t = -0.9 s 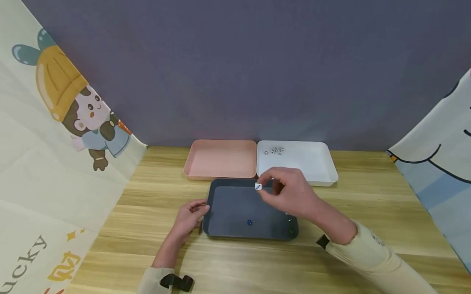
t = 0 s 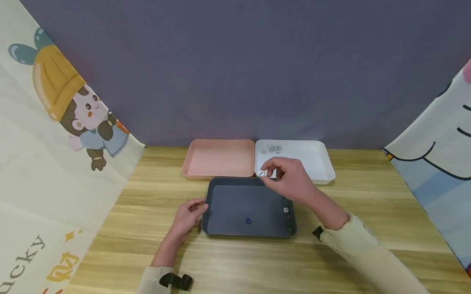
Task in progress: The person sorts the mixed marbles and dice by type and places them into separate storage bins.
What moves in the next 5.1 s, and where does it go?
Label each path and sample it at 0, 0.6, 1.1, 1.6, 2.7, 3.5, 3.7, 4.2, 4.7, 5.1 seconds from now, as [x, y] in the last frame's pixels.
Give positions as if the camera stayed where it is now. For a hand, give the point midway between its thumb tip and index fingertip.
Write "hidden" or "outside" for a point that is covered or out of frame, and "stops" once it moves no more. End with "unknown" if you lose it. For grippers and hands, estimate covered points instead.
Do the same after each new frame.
white die: [263, 173] [273, 140] [279, 142] [279, 146] stops
white die: [286, 210] [286, 210] [286, 210] [286, 210] [286, 210] [286, 210] [286, 210] [286, 211] [285, 210] [274, 204]
right hand: [265, 175] [277, 141] [282, 142] [282, 144] [281, 139] [278, 202] [283, 211] [289, 213] [289, 213] [277, 208]

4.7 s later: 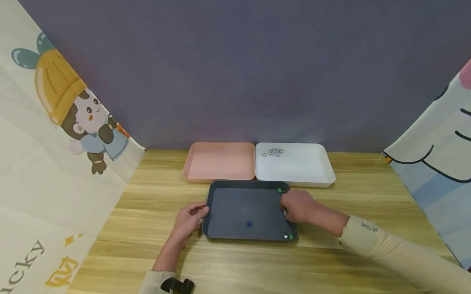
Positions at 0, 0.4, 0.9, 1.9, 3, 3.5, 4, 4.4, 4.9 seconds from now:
white die: [286, 212] [275, 207] [267, 203] [259, 199] [275, 139] [280, 140] [285, 147] [286, 149] [287, 152]
right hand: [289, 216] [277, 211] [270, 208] [261, 203] [278, 141] [283, 141] [289, 146] stops

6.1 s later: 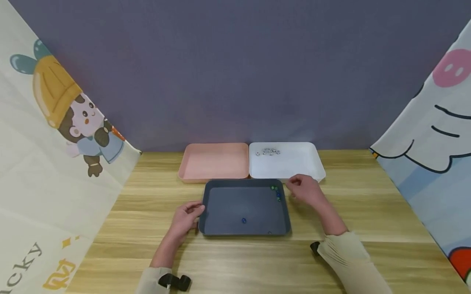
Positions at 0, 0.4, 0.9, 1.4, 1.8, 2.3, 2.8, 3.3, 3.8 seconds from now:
blue marble: [244, 220] [244, 220] [244, 220] [244, 220] [244, 220] [244, 220] [244, 220] [247, 218] [245, 198]
left hand: [205, 206] [204, 206] [205, 206] [206, 205] [210, 190] [248, 210] [250, 222] [249, 222] [248, 202]
right hand: [290, 184] [288, 197] [286, 202] stops

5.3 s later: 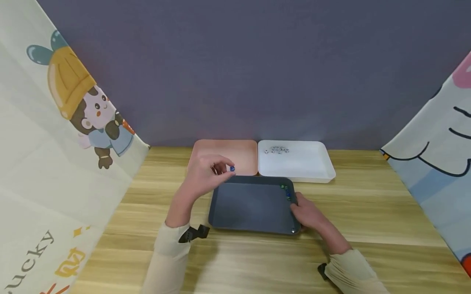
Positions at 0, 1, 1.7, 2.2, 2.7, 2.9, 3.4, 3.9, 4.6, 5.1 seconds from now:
blue marble: [233, 169] [239, 143] [248, 151] [251, 154] [254, 168] [254, 168] hidden hidden hidden hidden
green marble: [288, 198] [288, 198] [288, 198] [288, 198] [288, 198] [288, 198] [287, 197] [286, 196] [288, 195] [280, 190]
left hand: [237, 171] [242, 145] [250, 153] [253, 155] [262, 154] [277, 160] [287, 195] [289, 200] [292, 199] [284, 192]

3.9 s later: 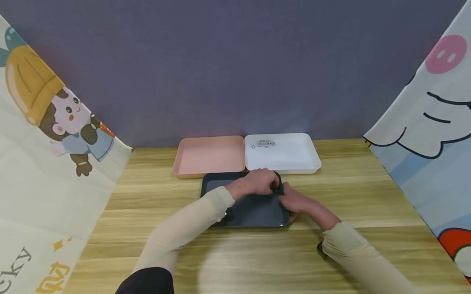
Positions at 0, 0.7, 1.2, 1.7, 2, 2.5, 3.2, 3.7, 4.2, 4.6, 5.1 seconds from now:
green marble: [275, 190] [277, 189] [269, 184] [246, 175] [236, 173] [231, 175] [228, 165] [233, 145] [232, 141] [234, 143] hidden
left hand: [278, 194] [281, 192] [272, 186] [250, 177] [239, 176] [233, 177] [231, 167] [236, 145] [236, 141] [235, 147] [238, 147]

